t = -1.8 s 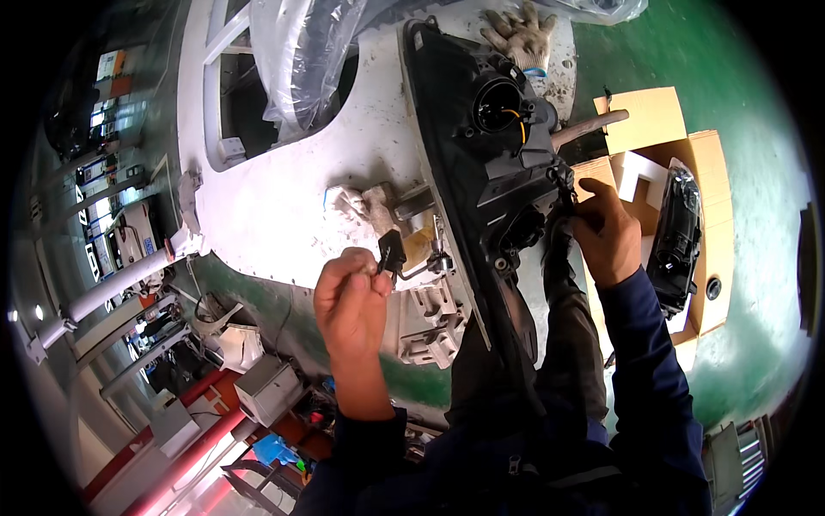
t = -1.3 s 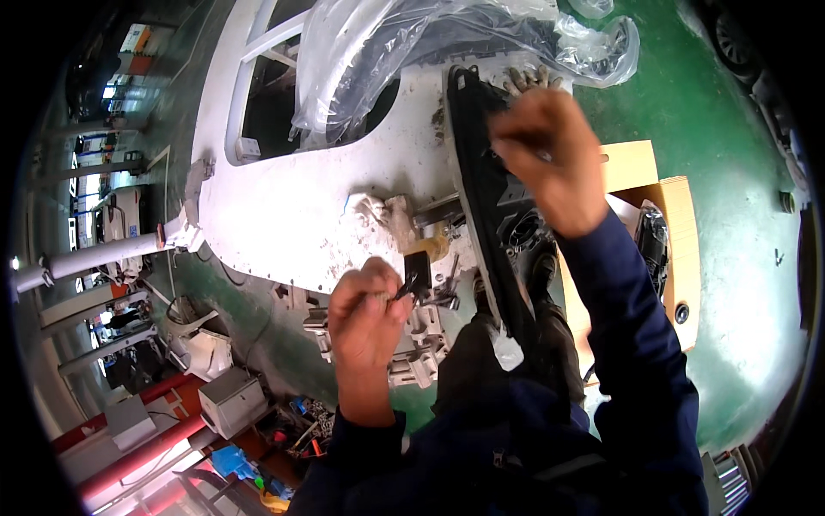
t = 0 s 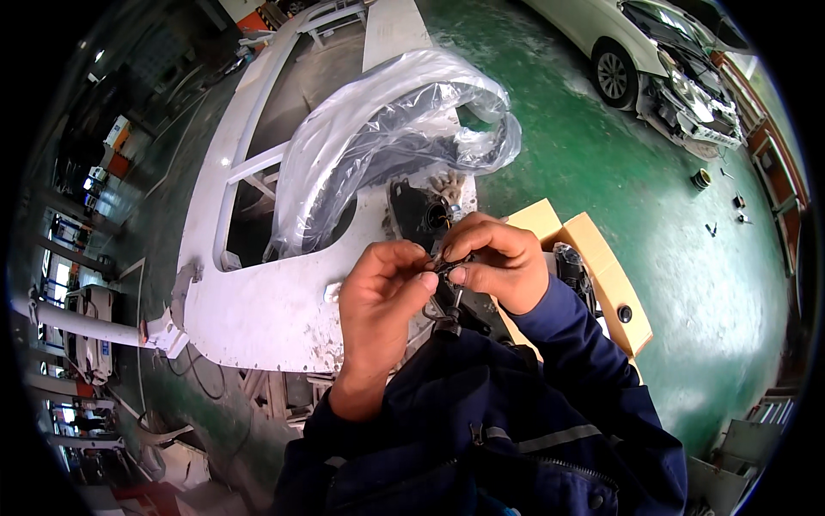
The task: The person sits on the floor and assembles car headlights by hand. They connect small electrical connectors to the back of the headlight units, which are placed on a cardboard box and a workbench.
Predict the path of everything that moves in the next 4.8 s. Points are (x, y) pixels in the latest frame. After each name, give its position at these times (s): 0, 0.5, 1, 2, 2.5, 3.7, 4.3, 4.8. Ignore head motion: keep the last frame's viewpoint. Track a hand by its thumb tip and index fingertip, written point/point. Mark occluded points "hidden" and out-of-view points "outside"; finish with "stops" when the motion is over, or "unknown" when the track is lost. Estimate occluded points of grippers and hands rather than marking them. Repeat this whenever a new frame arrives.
strip of black electrical tape: (445, 268) (449, 285) (450, 300) (446, 288) (425, 268) (442, 288) (453, 298) (469, 304)
left hand: (430, 282)/(416, 248) (449, 292)/(429, 262) (446, 309)/(433, 278) (441, 291)/(435, 277) (423, 270)/(414, 257) (437, 292)/(440, 280) (450, 309)/(443, 282) (462, 309)/(459, 292)
right hand: (457, 279)/(454, 261) (474, 296)/(481, 287) (468, 298)/(463, 299) (451, 273)/(441, 288) (454, 271)/(445, 251) (486, 299)/(472, 272) (471, 297)/(465, 296) (470, 285)/(461, 294)

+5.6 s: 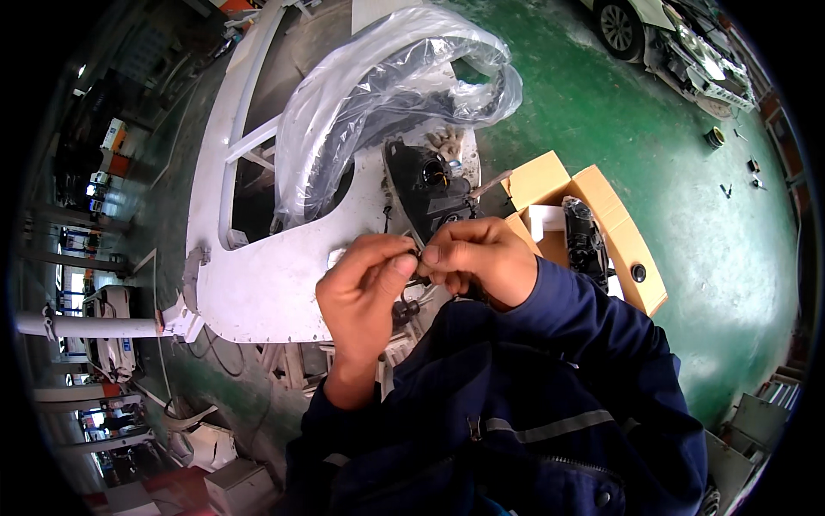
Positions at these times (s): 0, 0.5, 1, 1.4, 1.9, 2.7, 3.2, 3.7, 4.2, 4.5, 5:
LED headlight bulb with cable: (404, 311) hidden hidden hidden hidden (453, 280) (453, 290) (438, 290) (429, 294) (464, 276) (433, 321)
strip of black electrical tape: (418, 257) (413, 260) (417, 265) (433, 239) (432, 241) (448, 238) (476, 210) (500, 156) (482, 234) hidden hidden
left hand: (411, 259)/(405, 241) (407, 267)/(406, 242) (410, 269)/(403, 254) (415, 258)/(419, 236) (417, 246)/(412, 225) (438, 255)/(427, 237) (444, 248)/(435, 230) (417, 261)/(410, 238) (382, 255)/(383, 238) (374, 269)/(374, 251) (397, 317)/(389, 301)
right hand: (436, 253)/(427, 260) (428, 269)/(426, 259) (433, 271)/(427, 266) (441, 244)/(436, 237) (445, 248)/(446, 240) (460, 236)/(451, 239) (520, 185)/(501, 185) (514, 176)/(513, 160) (480, 231)/(499, 233) (490, 257)/(504, 256) (457, 307)/(445, 323)

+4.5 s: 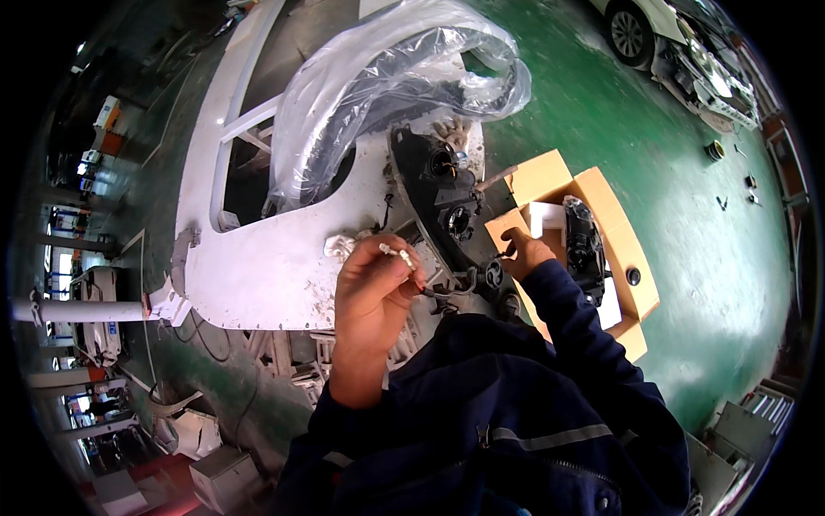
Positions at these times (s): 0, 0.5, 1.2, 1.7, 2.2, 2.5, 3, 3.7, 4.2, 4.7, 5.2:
LED headlight bulb with cable: (490, 275) (444, 315) (551, 327) (632, 432) (647, 429) (655, 429) (654, 433) (648, 439) (638, 417) (640, 421) (641, 410)
small metal bulb adapter ring: hidden hidden (541, 318) (623, 424) (636, 425) (642, 428) (646, 427) (637, 435) (655, 429) (648, 421) (644, 417)
left hand: (395, 263)/(395, 244) (412, 314)/(405, 297) (512, 415)/(524, 412) (610, 441)/(631, 415) (628, 435)/(652, 424) (638, 438)/(663, 426) (646, 440)/(670, 425) (639, 443)/(659, 435) (643, 442)/(668, 417) (640, 438)/(657, 404) (641, 431)/(650, 402)
right hand: (497, 253)/(510, 252) (466, 303)/(450, 318) (571, 330)/(535, 327) (646, 436)/(605, 434) (639, 433)/(637, 400) (656, 427)/(638, 399) (658, 416)/(636, 403) (654, 419)/(627, 410) (651, 412)/(625, 399) (652, 416)/(629, 402) (654, 403)/(633, 392)

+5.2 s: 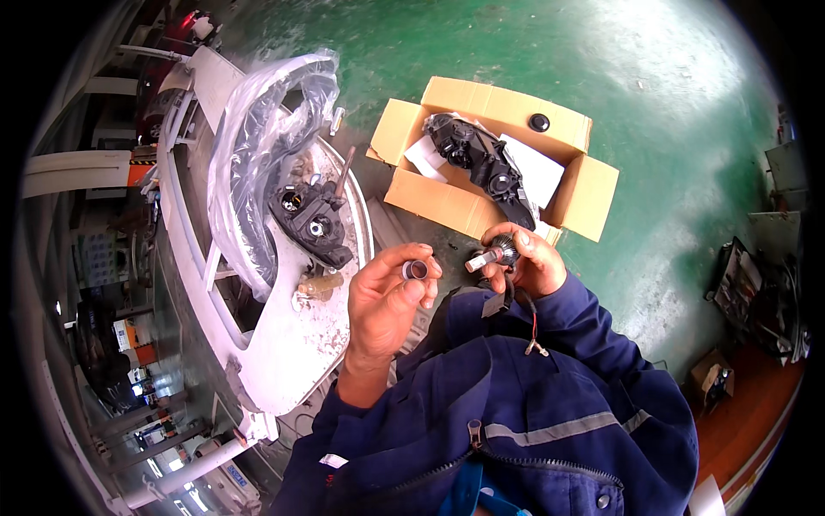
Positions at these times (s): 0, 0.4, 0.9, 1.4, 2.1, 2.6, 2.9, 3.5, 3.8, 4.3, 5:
LED headlight bulb with cable: (499, 253) (500, 256) (537, 236) (554, 188) (524, 191) (554, 163) (539, 150) (534, 157) stops
small metal bulb adapter ring: (414, 270) (422, 242) (466, 191) (457, 184) (460, 220) (475, 223) (474, 227) (464, 213) (458, 207) (466, 206) (465, 196)
left hand: (415, 288)/(424, 247) (426, 249)/(428, 227) (470, 191)/(470, 188) (460, 189)/(457, 178) (462, 223)/(457, 214) (477, 228)/(475, 220) (475, 231)/(474, 224) (467, 217)/(464, 206) (459, 213)/(456, 200) (466, 211)/(462, 201) (461, 200)/(465, 195)
right hand: (518, 231)/(484, 240) (502, 235)/(487, 241) (538, 218)/(534, 223) (549, 178)/(550, 182) (518, 198)/(522, 179) (546, 161)/(551, 159) (531, 155)/(543, 145) (515, 185)/(516, 179) (492, 205)/(490, 199) (474, 209)/(466, 202) (469, 200)/(464, 192)

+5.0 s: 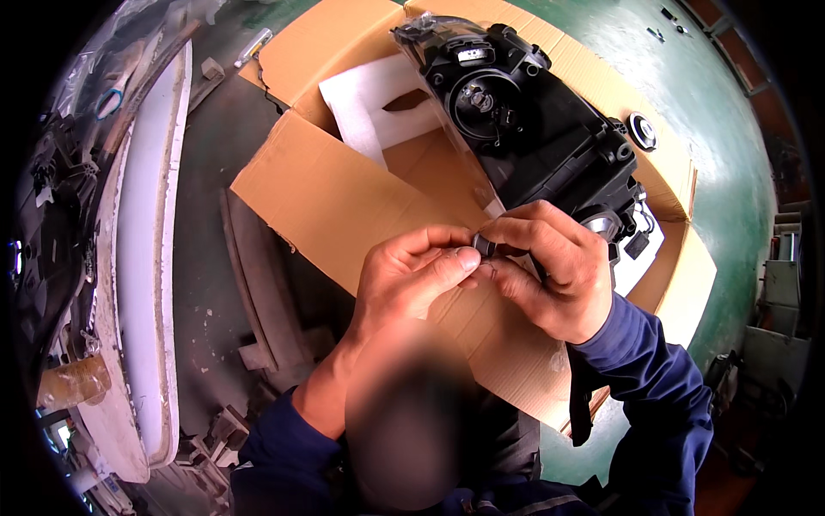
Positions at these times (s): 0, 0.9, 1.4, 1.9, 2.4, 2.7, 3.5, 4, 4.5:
small metal bulb adapter ring: (483, 245) (488, 223) (488, 225) (482, 186) (476, 172) (478, 157) (478, 142) (484, 160) (486, 138)
left hand: (462, 255)/(477, 238) (480, 252)/(483, 203) (478, 241)/(481, 198) (480, 197)/(478, 169) (465, 181)/(470, 168) (458, 169)/(471, 155) (461, 155)/(474, 137) (460, 175)/(477, 157) (448, 160)/(454, 141)
right hand: (494, 265)/(492, 233) (503, 240)/(489, 212) (504, 236)/(501, 217) (509, 206)/(502, 182) (493, 200)/(487, 177) (495, 182)/(489, 160) (513, 186)/(492, 147) (515, 211)/(492, 159) (495, 165)/(498, 116)

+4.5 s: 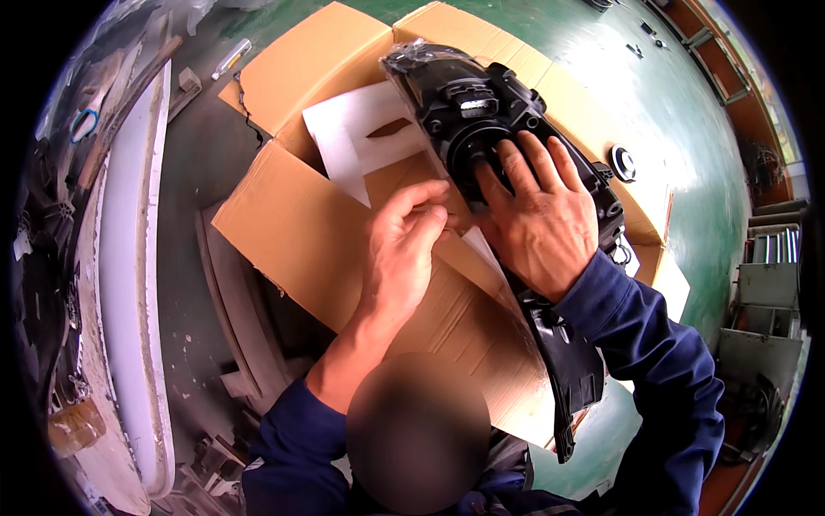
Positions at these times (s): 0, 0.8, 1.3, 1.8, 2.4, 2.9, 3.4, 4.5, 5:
small metal bulb adapter ring: (481, 190) (485, 156) (490, 174) hidden hidden hidden hidden hidden hidden
left hand: (440, 209)/(445, 186) (429, 219)/(436, 197) (448, 219)/(450, 190) (452, 228)/(467, 184) (452, 232)/(470, 187) (443, 204)/(459, 163) (443, 199)/(454, 162) (418, 225)/(422, 211) (429, 208)/(445, 174)
right hand: (487, 214)/(492, 165) (508, 226)/(491, 157) (509, 244)/(492, 174) (501, 194)/(499, 164) (493, 182)/(501, 169) stops

